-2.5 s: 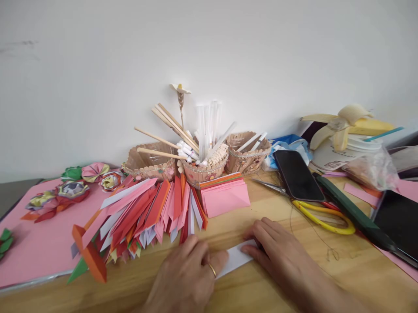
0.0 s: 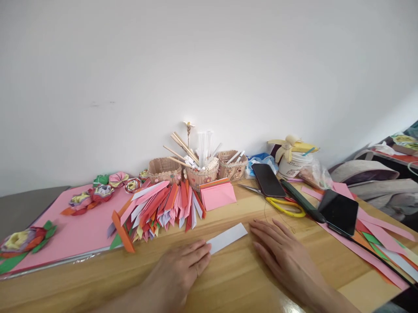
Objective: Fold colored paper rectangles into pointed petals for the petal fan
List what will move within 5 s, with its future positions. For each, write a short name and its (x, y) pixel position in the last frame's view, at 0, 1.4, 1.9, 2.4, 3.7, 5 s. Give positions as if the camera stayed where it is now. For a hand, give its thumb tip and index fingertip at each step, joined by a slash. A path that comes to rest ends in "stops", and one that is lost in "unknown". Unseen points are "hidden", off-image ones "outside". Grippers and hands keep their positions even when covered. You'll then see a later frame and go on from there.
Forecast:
white paper rectangle: (223, 240) (229, 230) (234, 240) (228, 238) (226, 228) (226, 231)
left hand: (191, 268)/(213, 256) (225, 255)/(233, 250) (227, 257)/(231, 255) (225, 260)/(228, 257) (220, 244)/(221, 245) (220, 241)/(220, 238)
right hand: (256, 244)/(247, 231) (238, 243)/(227, 239) (244, 237)/(240, 245) (239, 237)/(235, 244) (232, 235)/(234, 243) (236, 241)/(231, 244)

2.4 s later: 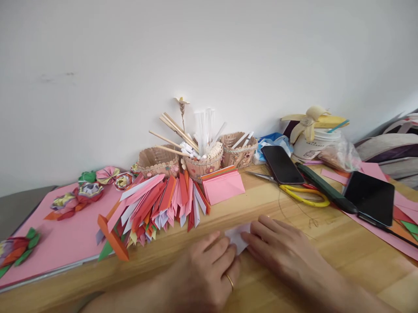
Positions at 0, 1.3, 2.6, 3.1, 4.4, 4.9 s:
white paper rectangle: (238, 239) (235, 225) (236, 229) (248, 259) (247, 265) (249, 267)
left hand: (237, 272)/(240, 262) (230, 249)/(231, 246) (229, 243)/(229, 237) (226, 255)/(231, 243) (227, 246)/(232, 237) (228, 244)/(229, 239)
right hand: (253, 238)/(247, 244) (243, 233)/(246, 243) (248, 240)/(242, 245) (245, 262)/(233, 263) (250, 241)/(237, 243) (250, 239)/(233, 238)

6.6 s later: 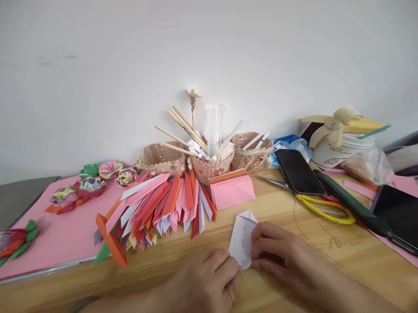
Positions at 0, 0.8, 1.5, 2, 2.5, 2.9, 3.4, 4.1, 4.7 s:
white paper rectangle: (242, 241) (242, 240) (243, 239) (251, 278) (259, 282) (255, 280) (255, 279) (254, 283) (255, 284)
left hand: (238, 268)/(237, 277) (234, 263)/(237, 271) (239, 263)/(241, 261) (229, 262)/(233, 268) (231, 269)/(235, 256) (231, 264)/(236, 252) (236, 252)/(232, 252) (232, 255)/(238, 249) (232, 258)/(239, 251)
right hand: (252, 255)/(255, 267) (252, 250)/(254, 261) (262, 264)/(252, 269) (247, 279)/(238, 272) (248, 242)/(252, 255) (250, 241)/(252, 252) (253, 247)/(242, 249) (266, 259)/(244, 255) (257, 262)/(243, 259)

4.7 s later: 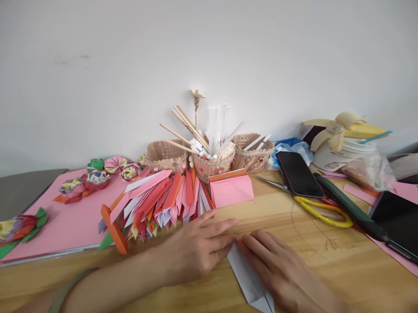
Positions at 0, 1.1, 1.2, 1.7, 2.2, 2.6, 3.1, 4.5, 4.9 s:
white paper rectangle: (249, 278) (237, 246) (236, 245) (234, 241) (234, 241) (234, 241) (236, 239) (234, 267) (238, 244)
left hand: (229, 252)/(236, 247) (227, 258)/(223, 266) (224, 254)/(222, 265) (224, 247)/(224, 256) (222, 241)/(223, 250) (220, 243)/(221, 250) (219, 239)/(225, 248) (233, 260)/(232, 238) (227, 248)/(231, 256)
right hand: (252, 257)/(239, 255) (264, 259)/(253, 255) (263, 257)/(256, 256) (256, 247)/(256, 256) (255, 240)/(257, 248) (254, 239)/(256, 246) (255, 241)/(253, 251) (252, 294)/(221, 281) (265, 253)/(245, 238)

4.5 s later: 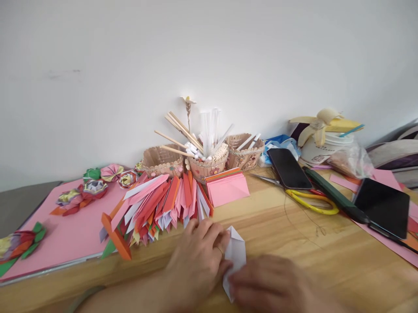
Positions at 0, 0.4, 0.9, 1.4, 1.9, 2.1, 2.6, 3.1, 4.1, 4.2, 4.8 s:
white paper rectangle: (234, 261) (237, 239) (238, 241) (238, 240) (237, 236) (236, 236) (240, 232) (236, 234) stops
left hand: (233, 255)/(231, 234) (226, 243)/(231, 250) (228, 241)/(228, 248) (235, 244)/(228, 252) (227, 237)/(226, 248) (224, 235)/(224, 247) (233, 243)/(239, 241) (229, 248)/(234, 243) (225, 251)/(229, 246) (225, 252)/(228, 245) (223, 258)/(228, 250)
right hand: (251, 282)/(223, 274) (262, 245)/(243, 232) (256, 237)/(251, 243) (255, 235)/(258, 244) (254, 230)/(256, 241) (253, 229)/(258, 240) (252, 224)/(254, 234) (251, 255)/(233, 232) (253, 289)/(230, 236) (253, 290)/(229, 238) (246, 266)/(227, 243)

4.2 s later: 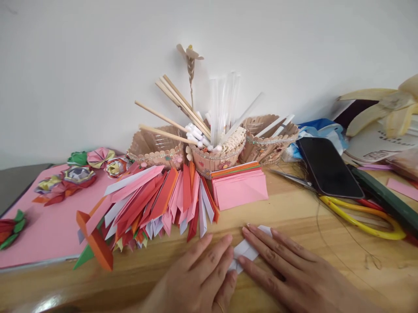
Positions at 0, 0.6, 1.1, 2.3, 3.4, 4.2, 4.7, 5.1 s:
white paper rectangle: (243, 252) (243, 251) (242, 255) (241, 252) (248, 251) (244, 256) (245, 259) (241, 262)
left hand: (230, 278)/(235, 265) (227, 283)/(234, 269) (236, 284)/(238, 274) (238, 276)/(241, 265) (232, 291)/(242, 274) (233, 297)/(245, 276) (235, 304)/(244, 286) (234, 277)/(228, 284)
right hand: outside/(236, 255) (256, 288)/(234, 264) outside/(238, 262) outside/(235, 251) (277, 235)/(266, 230) (273, 269)/(247, 247) (275, 261)/(264, 253) (264, 268)/(254, 261)

